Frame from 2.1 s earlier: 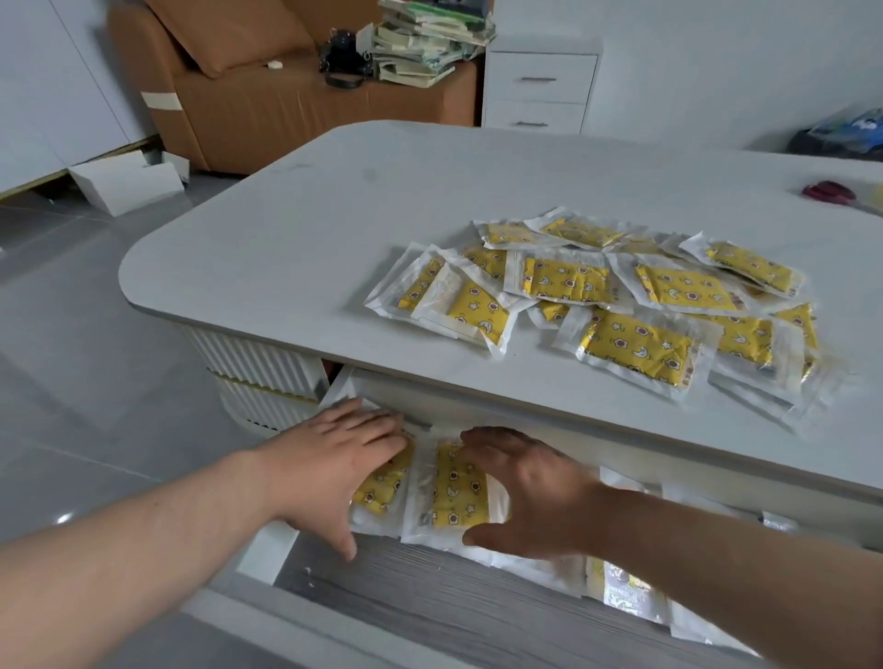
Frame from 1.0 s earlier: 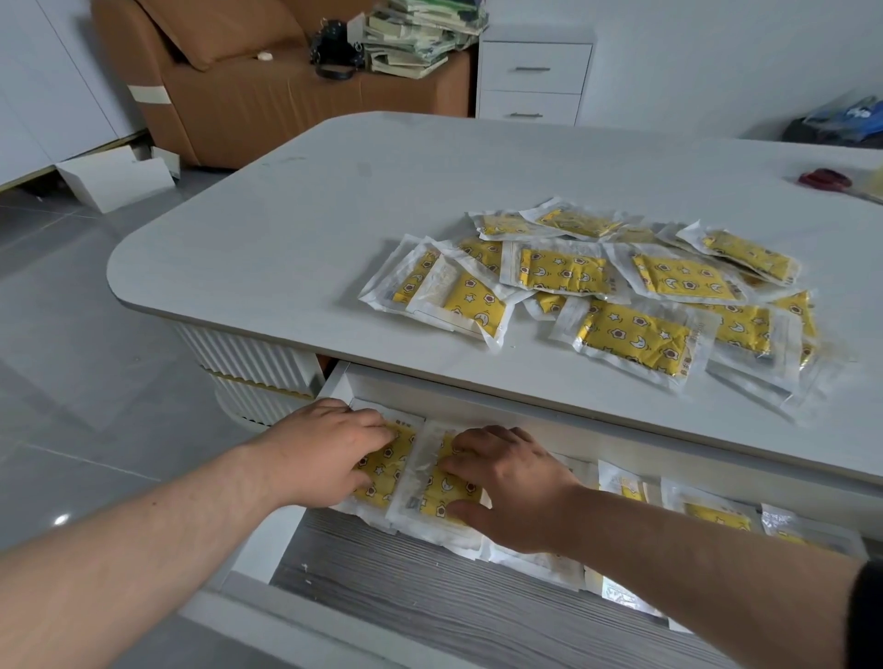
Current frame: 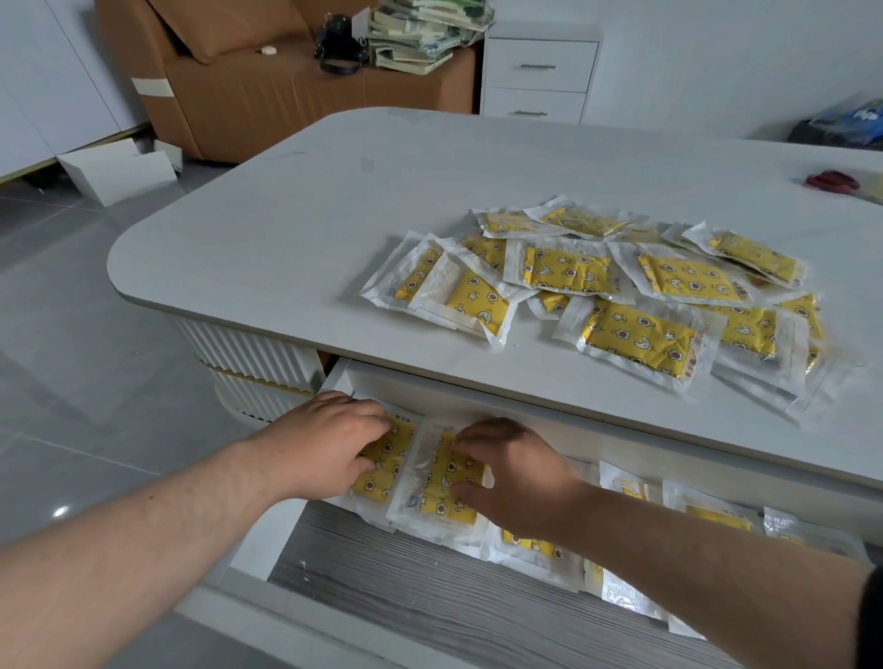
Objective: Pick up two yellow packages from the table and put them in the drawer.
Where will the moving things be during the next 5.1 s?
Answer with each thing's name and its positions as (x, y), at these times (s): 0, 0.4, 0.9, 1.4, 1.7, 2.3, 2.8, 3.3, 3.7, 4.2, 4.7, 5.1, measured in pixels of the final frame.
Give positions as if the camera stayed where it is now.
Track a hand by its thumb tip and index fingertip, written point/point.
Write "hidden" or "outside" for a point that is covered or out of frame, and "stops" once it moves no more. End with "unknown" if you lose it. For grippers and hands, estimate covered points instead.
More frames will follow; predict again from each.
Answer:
yellow packets in white wrappers: (469, 298) (469, 298) (469, 298) (469, 298) (476, 296) (471, 327) (457, 324) (452, 335) (457, 334) (456, 334) (453, 333) (437, 281)
yellow packets in white wrappers: (640, 339) (640, 339) (640, 339) (640, 339) (640, 339) (639, 353) (655, 359) (675, 270) (667, 273) (669, 261) (721, 203) (803, 232)
left hand: (385, 457)/(398, 421) (383, 459)/(389, 432) (421, 425)/(404, 430) (499, 315)/(478, 269) (497, 292)/(463, 286) (488, 313)/(437, 289) (472, 315)/(427, 267) (475, 323)/(430, 282) (479, 318)/(435, 280) (478, 324)/(435, 295) (471, 316)/(429, 290) (452, 267)/(440, 270)
right hand: (447, 476)/(444, 436) (446, 476)/(448, 439) (541, 525)/(519, 494) (756, 358)/(721, 343) (721, 342)/(694, 301) (648, 366)/(659, 318) (662, 385)/(673, 327) (688, 280)/(668, 248) (679, 285)/(660, 235) (680, 276)/(678, 225) (717, 205)/(715, 186) (818, 221)/(769, 227)

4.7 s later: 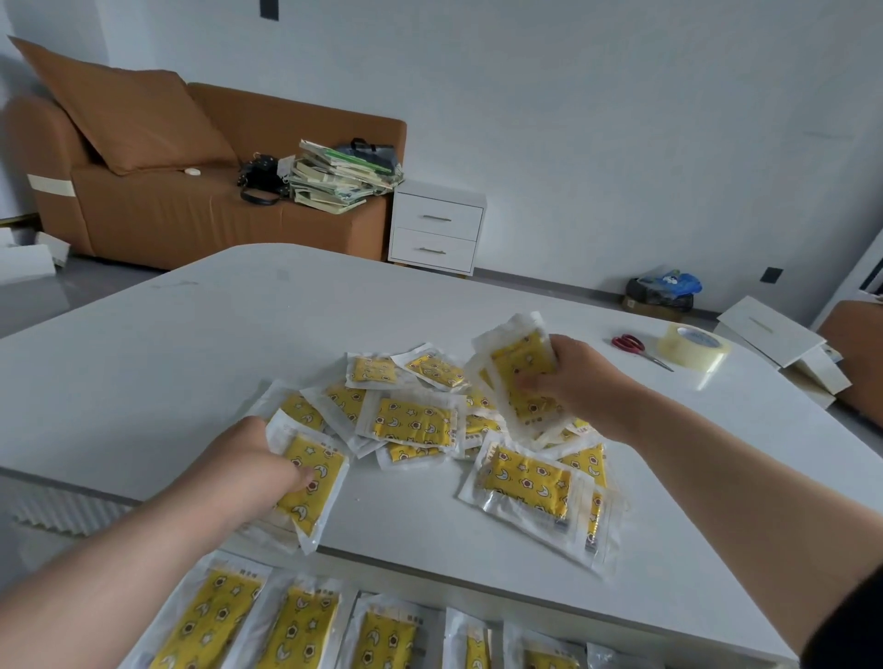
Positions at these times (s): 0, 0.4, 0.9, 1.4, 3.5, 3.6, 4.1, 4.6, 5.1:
yellow packets in white wrappers: (306, 480) (281, 441) outside (202, 663) hidden outside outside outside outside
yellow packets in white wrappers: (523, 375) (566, 416) outside outside outside outside outside outside outside
left hand: (317, 470)/(282, 441) (292, 432)/(283, 432) outside/(306, 608) (224, 603)/(229, 604) unknown
right hand: (515, 381)/(515, 365) (555, 413)/(534, 410) (546, 633)/(570, 587) (538, 642)/(533, 612) outside/(493, 654) outside/(490, 667) outside/(530, 644) outside/(516, 642) outside/(453, 642)

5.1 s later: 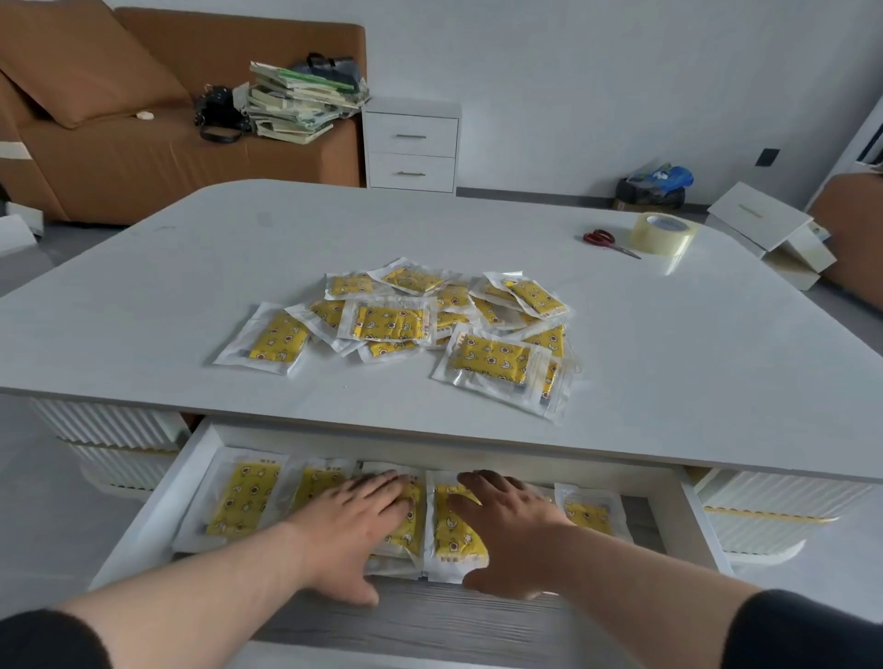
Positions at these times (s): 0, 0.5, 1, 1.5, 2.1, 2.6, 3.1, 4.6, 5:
yellow packets in white wrappers: (388, 323) (388, 323) (388, 323) (388, 323) (388, 323) (388, 323) (388, 323) (396, 335) (359, 272)
left hand: (392, 579)/(418, 483) (374, 540)/(422, 484) (394, 526)/(418, 490) (399, 511)/(417, 490) (402, 504)/(413, 482) (380, 453)/(392, 447) (324, 301)/(334, 304) (411, 323)/(398, 309) (368, 265)/(363, 267)
right hand: (457, 571)/(441, 487) (450, 572)/(438, 497) (449, 530)/(449, 498) (452, 527)/(449, 489) (454, 511)/(448, 479) (492, 465)/(479, 455) (508, 345)/(501, 340) (491, 353)/(503, 322) (497, 351)/(507, 324)

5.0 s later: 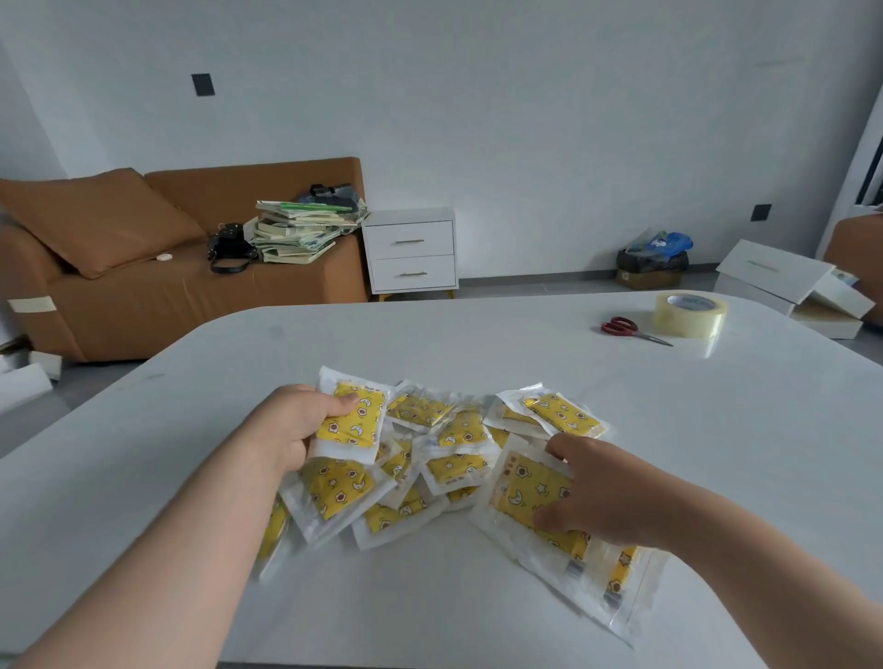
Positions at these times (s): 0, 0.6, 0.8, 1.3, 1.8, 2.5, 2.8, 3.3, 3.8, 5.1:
yellow packets in white wrappers: (352, 417) (412, 411) (412, 414) (412, 407) (408, 352) outside outside outside outside outside
yellow packets in clear wrappers: (546, 510) (555, 513) (555, 511) (554, 511) (561, 492) outside outside outside outside outside
left hand: (360, 409)/(355, 413) (428, 403)/(425, 385) (423, 424)/(437, 396) (424, 421)/(428, 396) (432, 349)/(425, 345) outside outside outside outside outside
right hand: (531, 514)/(537, 470) (540, 512)/(545, 467) (538, 511)/(546, 470) (536, 510)/(543, 469) (563, 483)/(560, 461) outside outside outside outside outside

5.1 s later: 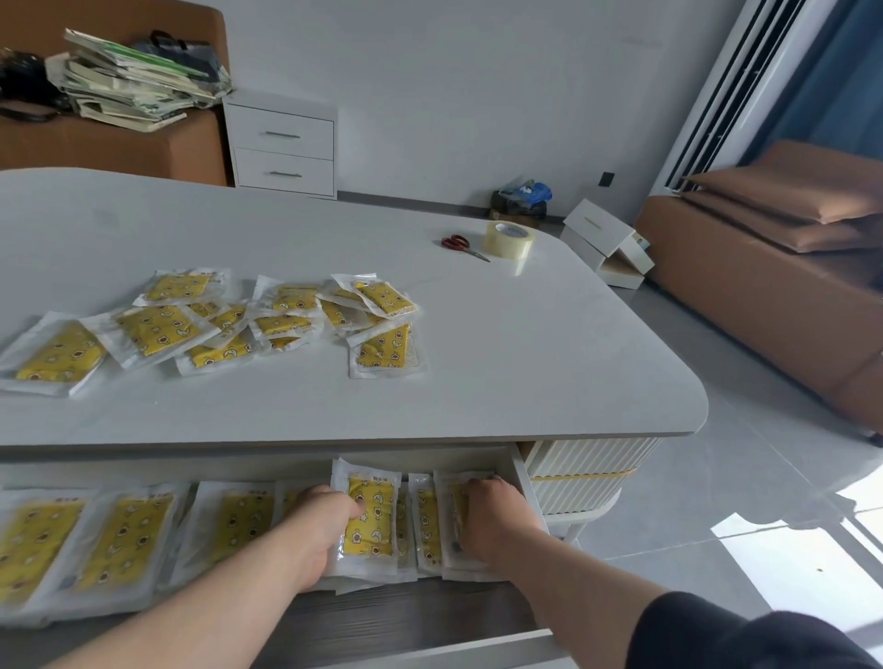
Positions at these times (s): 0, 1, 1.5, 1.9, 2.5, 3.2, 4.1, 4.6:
left hand: (365, 512)/(358, 503) (366, 512)/(356, 500) (363, 514)/(359, 503) (360, 512)/(346, 499) (373, 512)/(356, 509) (364, 499)/(347, 486) (373, 588)/(368, 468) (374, 587)/(358, 469)
right hand: (481, 525)/(471, 501) (468, 506)/(458, 484) (472, 575)/(445, 483) (459, 538)/(446, 486) (491, 496)/(472, 499) (461, 495)/(450, 492) (398, 591)/(392, 477) (393, 568)/(396, 472)

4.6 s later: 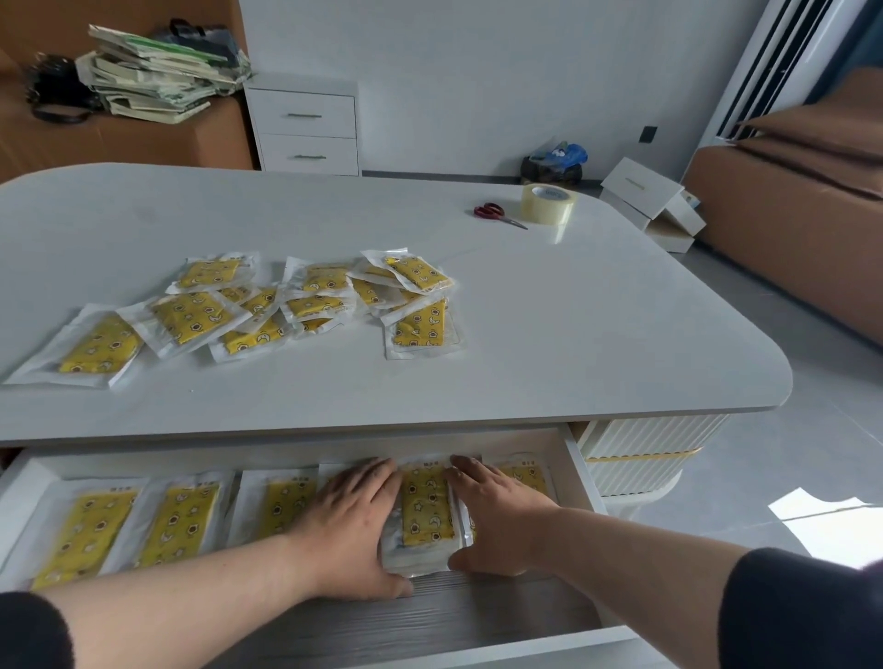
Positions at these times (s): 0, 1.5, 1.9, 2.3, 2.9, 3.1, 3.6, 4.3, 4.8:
yellow packets in white wrappers: (426, 509) (426, 487) stops
yellow packets in white wrappers: (188, 316) (188, 316) (188, 316) (184, 315) (129, 338) (114, 345) (136, 366) (101, 343) (101, 340)
yellow packet in white wrapper: (415, 272) (415, 272) (415, 272) (415, 272) (415, 272) (415, 272) (415, 272) (410, 273) (417, 242)
left hand: (424, 575)/(401, 453) (257, 406)/(263, 425) (90, 306)/(45, 329) (203, 310)/(111, 330) (154, 341)/(108, 341) (144, 352)/(101, 347) (157, 344)/(116, 357) (135, 339)/(84, 331) (132, 338)/(77, 328)
right hand: (442, 555)/(440, 455) (420, 443)/(412, 460) (375, 369)/(366, 387) (362, 374)/(355, 388) (379, 360)/(374, 361) (386, 354)/(381, 357) (414, 248)/(426, 246) (390, 285)/(406, 260) (400, 247)/(410, 239)

